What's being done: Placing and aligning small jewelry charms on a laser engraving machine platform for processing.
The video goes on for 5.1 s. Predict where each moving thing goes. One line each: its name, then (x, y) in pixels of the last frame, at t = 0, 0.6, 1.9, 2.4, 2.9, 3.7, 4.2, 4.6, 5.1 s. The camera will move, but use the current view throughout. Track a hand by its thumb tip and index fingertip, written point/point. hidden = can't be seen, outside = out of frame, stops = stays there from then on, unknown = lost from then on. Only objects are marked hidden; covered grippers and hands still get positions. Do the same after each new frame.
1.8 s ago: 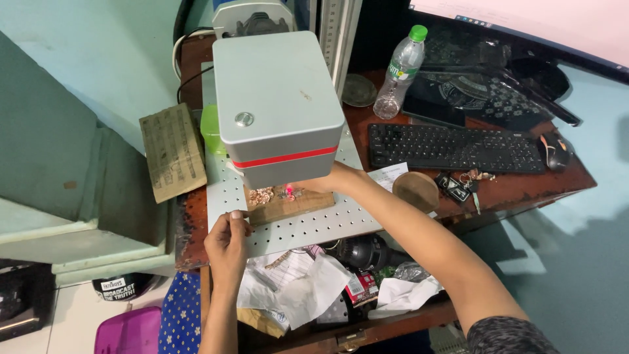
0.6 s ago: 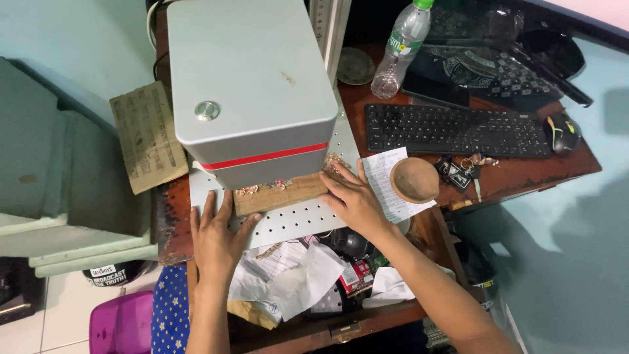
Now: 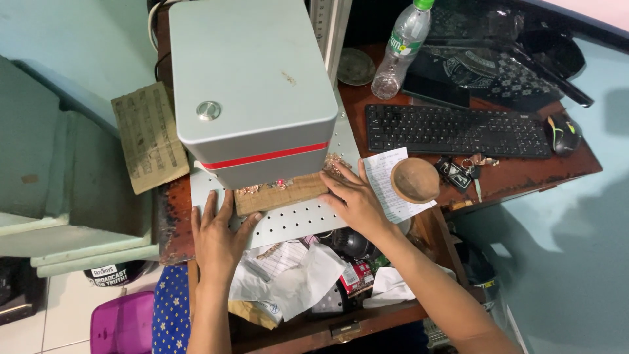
right hand: (317, 198)/(318, 174) (317, 198)/(318, 173) (327, 186)/(332, 160) (399, 118)/(400, 97) (385, 112)/(392, 108) (281, 196)/(281, 179) (321, 163)/(311, 153) (292, 185)/(291, 181) (257, 191)/(253, 184)

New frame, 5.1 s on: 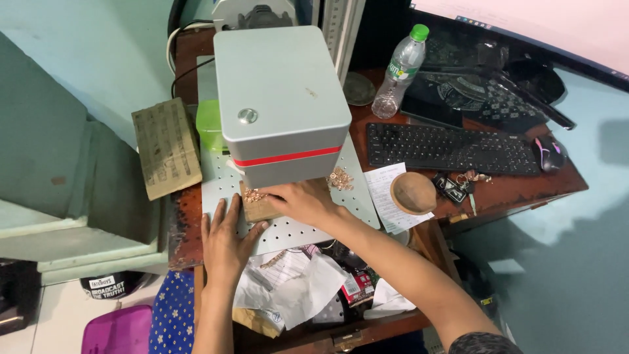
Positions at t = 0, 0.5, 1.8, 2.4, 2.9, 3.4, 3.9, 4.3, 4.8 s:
rectangular wooden block: (265, 209) (265, 209) (265, 209) (265, 209) (265, 209) (293, 195) (290, 199) (286, 203) (286, 203)
small rose-gold charm: hidden (272, 205) (289, 197) (288, 193) stops
left hand: (270, 224)/(237, 196) (262, 219)/(244, 199) (229, 212)/(236, 205) (228, 212)/(234, 205) (228, 212)/(234, 205) (272, 227)/(240, 198) (265, 225)/(238, 201) stops
right hand: (267, 197)/(262, 191) (278, 210)/(269, 206) (297, 193)/(291, 192) (284, 182)/(281, 177) (289, 177)/(289, 170) (320, 208)/(327, 178) (322, 206)/(324, 183) (313, 204)/(312, 190) (287, 186)/(295, 183)

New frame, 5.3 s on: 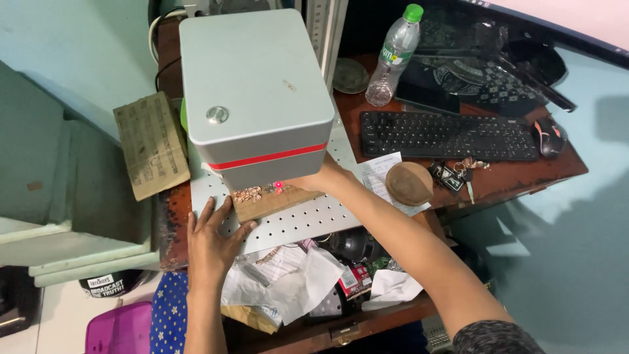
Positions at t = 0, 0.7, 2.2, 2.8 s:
right hand: (275, 177)/(284, 160) (278, 177)/(288, 175) (318, 201)/(320, 185) (319, 202)/(320, 186)

